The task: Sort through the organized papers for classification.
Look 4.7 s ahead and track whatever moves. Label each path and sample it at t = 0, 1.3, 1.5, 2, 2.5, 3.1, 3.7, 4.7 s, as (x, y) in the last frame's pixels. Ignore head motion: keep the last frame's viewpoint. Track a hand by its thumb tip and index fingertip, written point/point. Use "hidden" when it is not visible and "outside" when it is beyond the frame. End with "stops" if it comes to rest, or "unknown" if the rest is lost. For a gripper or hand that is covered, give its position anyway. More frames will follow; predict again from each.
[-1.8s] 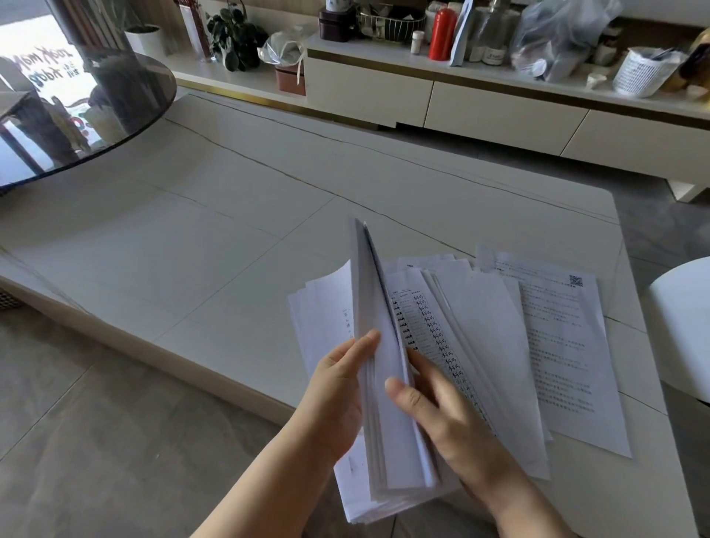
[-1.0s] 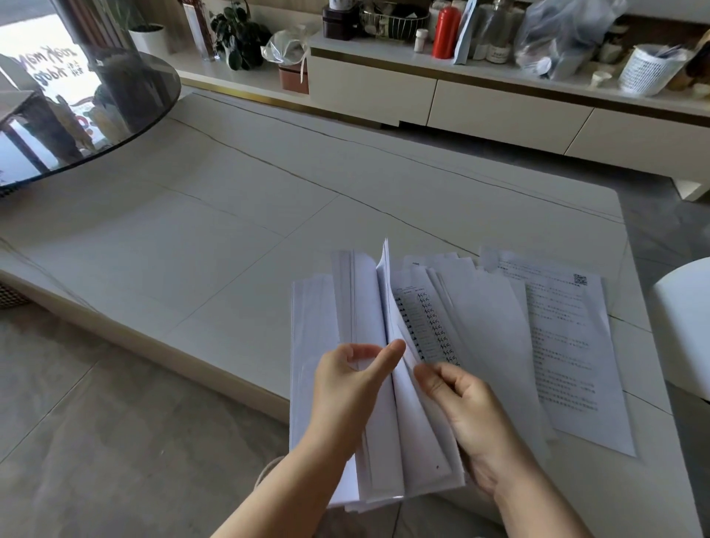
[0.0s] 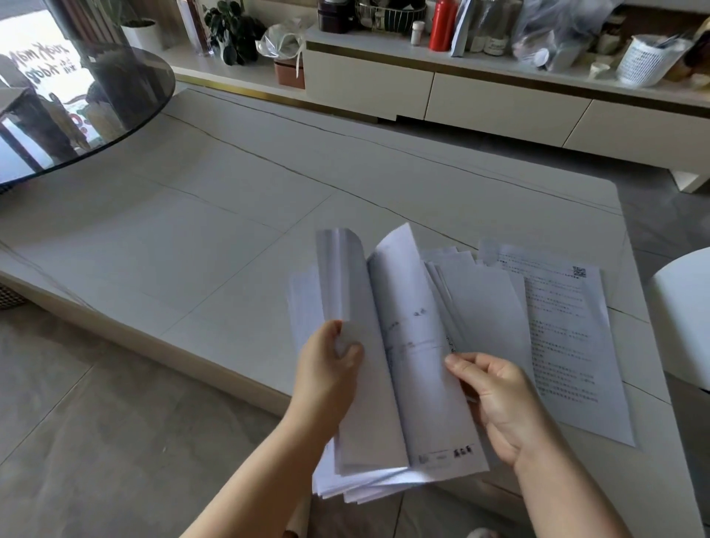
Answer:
stack of white papers: (349, 361) (347, 372) (345, 375) (336, 361) (344, 358) (351, 360) (351, 362) (319, 342)
signed form sheets: (422, 355) (409, 384) (393, 388) (413, 358) (422, 348) (422, 348) (422, 348) hidden
left hand: (355, 345)/(357, 324) (371, 349)/(385, 339) (389, 330)/(378, 380) (353, 331)/(355, 340) (360, 306)/(376, 332) (360, 338)/(373, 339) (380, 335)/(395, 341) (321, 318)/(331, 322)
right hand: (440, 359)/(440, 365) (402, 354)/(407, 369) (378, 368)/(389, 381) (441, 345)/(439, 357) (486, 343)/(478, 343) (353, 385)/(377, 327) (365, 360)/(362, 338) (470, 354)/(470, 349)

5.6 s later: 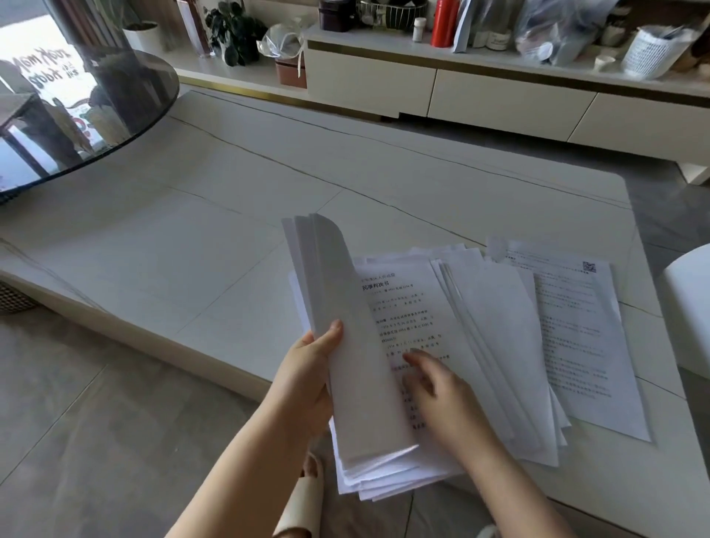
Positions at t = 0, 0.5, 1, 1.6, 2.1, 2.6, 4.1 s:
stack of white papers: (346, 344) (334, 326) (354, 343) (251, 319) (224, 322) (260, 328) (225, 309)
printed text document: (413, 338) (467, 318) (471, 303) stops
printed worksheet: hidden hidden hidden hidden (290, 298) (331, 307) (319, 295)
left hand: (346, 322)/(360, 322) (333, 302)/(346, 302) (369, 327)/(388, 335) (240, 298)/(270, 304) (241, 317)/(257, 296) (273, 316)/(259, 327) (231, 291)/(224, 302)
right hand: (403, 370)/(397, 349) (471, 359)/(472, 317) (364, 385)/(376, 332) (291, 318)/(280, 322) (269, 303)/(299, 316) (347, 303)/(335, 318) (374, 301)/(379, 317)

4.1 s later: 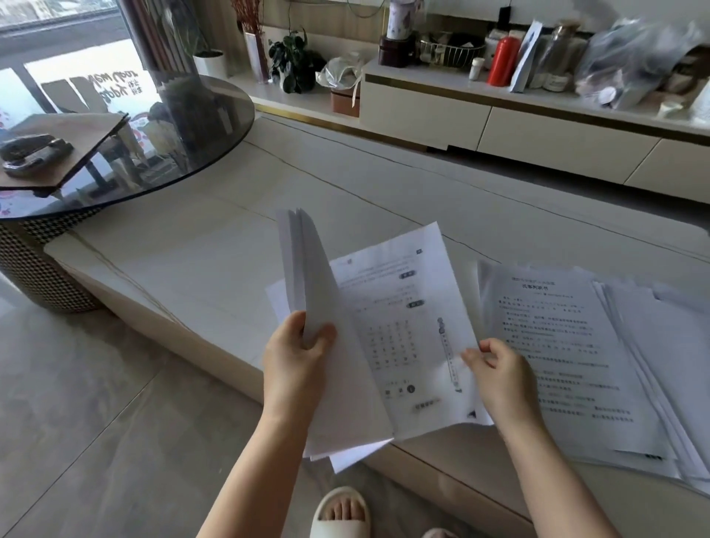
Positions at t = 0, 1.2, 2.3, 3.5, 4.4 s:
stack of white papers: (324, 344) (308, 347) (347, 355) (326, 360) (335, 364)
printed worksheet: (399, 333) (380, 274) (405, 294) stops
printed worksheet: hidden hidden hidden (375, 324) (397, 334)
left hand: (329, 326)/(323, 336) (306, 318)/(304, 328) (364, 323)/(374, 352) (383, 325)/(364, 335) (349, 331)/(355, 330)
right hand: (464, 346)/(469, 364) (369, 305)/(378, 294) (373, 361)/(372, 341) (400, 340)/(390, 344) (438, 335)/(437, 331)

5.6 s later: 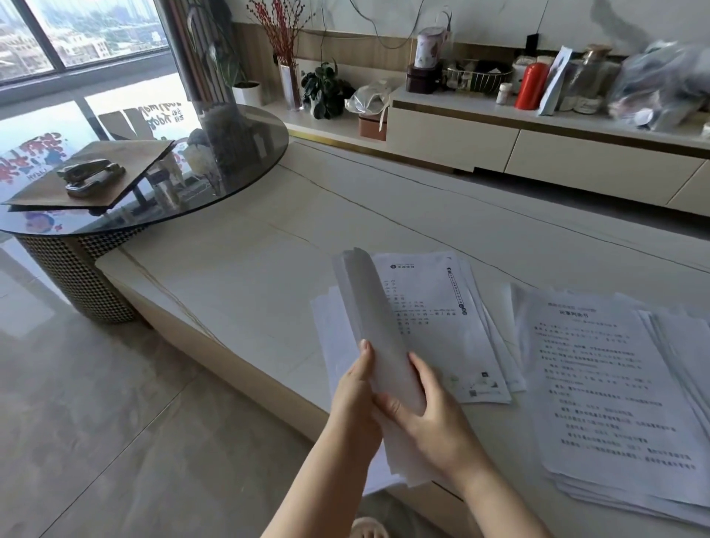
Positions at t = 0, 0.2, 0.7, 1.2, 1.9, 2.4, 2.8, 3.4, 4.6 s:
stack of white papers: (372, 366) (373, 365) (350, 384) (347, 380) (357, 376) (348, 373) (341, 364) (361, 370) (349, 357)
printed worksheet: hidden hidden (417, 387) (425, 383) (431, 380) (434, 373) (436, 373) (423, 337) (451, 405)
left hand: (371, 343)/(396, 353) (373, 344)/(399, 354) (390, 370)/(399, 361) (364, 364)/(368, 377) (369, 366)/(389, 353) (362, 357)/(366, 362) (362, 352)/(356, 366) (394, 331)/(402, 358) (366, 348)/(377, 318)
right hand: (372, 394)/(402, 350) (374, 397)/(400, 364) (412, 382)/(409, 392) (450, 379)/(447, 386) (444, 364)/(438, 377) (472, 365)/(466, 360) (487, 366)/(481, 356) (424, 314)/(434, 299) (527, 337)/(528, 352)

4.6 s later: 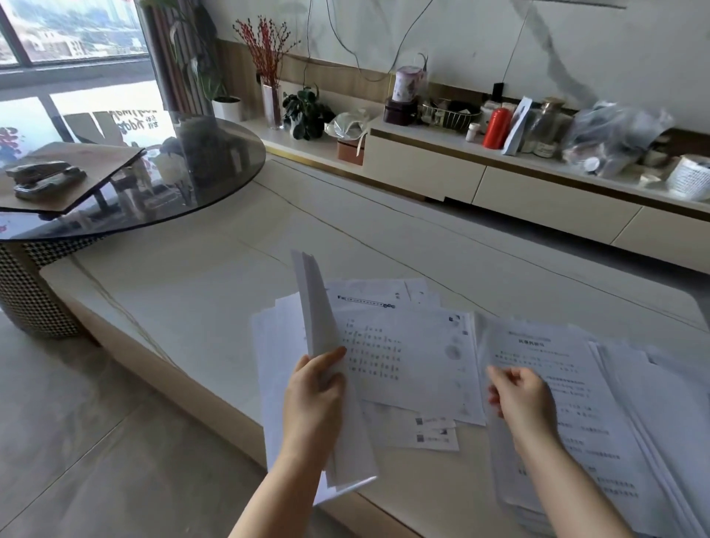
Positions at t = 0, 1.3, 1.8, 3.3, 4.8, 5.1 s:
stack of white papers: (314, 383) (320, 370) (347, 390) (333, 413) (337, 414) (341, 420)
printed worksheet: (405, 361) (391, 348) (417, 341) (417, 341) hidden hidden
printed worksheet: hidden hidden hidden (400, 414) (396, 392) (411, 392)
left hand: (332, 374)/(345, 343) (335, 367)/(325, 309) (384, 373)/(376, 360) (373, 383)/(364, 409) (355, 370)/(338, 398) (345, 358)/(361, 382)
right hand: (489, 365)/(490, 380) (445, 381)/(447, 381) (373, 406)/(383, 386) (407, 407)/(392, 404) (431, 410)/(428, 397) (452, 423)/(440, 396)

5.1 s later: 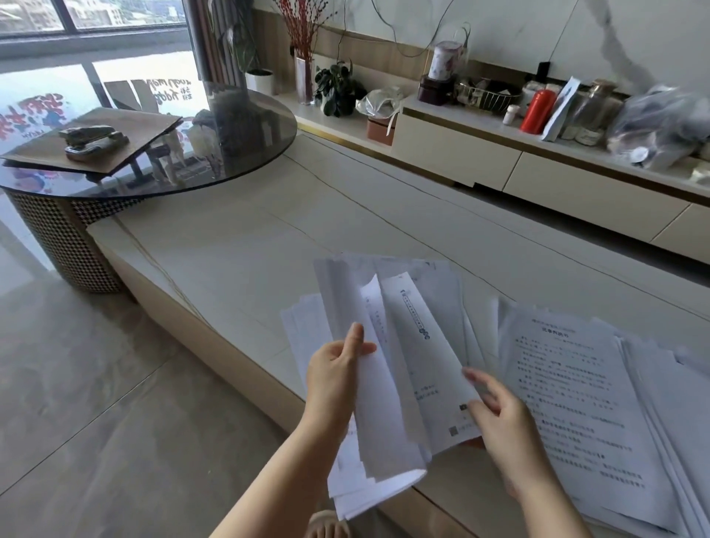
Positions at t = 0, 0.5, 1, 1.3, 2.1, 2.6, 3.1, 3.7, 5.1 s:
stack of white papers: (357, 383) (331, 373) (337, 375) (347, 372) (347, 393) (333, 383) (355, 401) (334, 386) (329, 357)
printed worksheet: (427, 361) (401, 346) (411, 325) (439, 302) stops
printed worksheet: hidden hidden hidden hidden (413, 382) (408, 389) (408, 373) (397, 348) (416, 334)
left hand: (365, 326)/(379, 350) (323, 357)/(288, 307) (342, 347)/(350, 335) (370, 340)/(373, 362) (371, 357)/(366, 370) (340, 356)/(345, 356) (352, 346)/(367, 364) (347, 354)/(349, 355) (349, 335)/(351, 327)
right hand: (464, 398)/(454, 372) (459, 388)/(471, 413) (450, 384)/(474, 359) (360, 378)/(373, 356) (409, 370)/(437, 399) (457, 382)/(454, 370) (412, 367)/(393, 388) (430, 372)/(411, 349) (405, 308)/(404, 278)

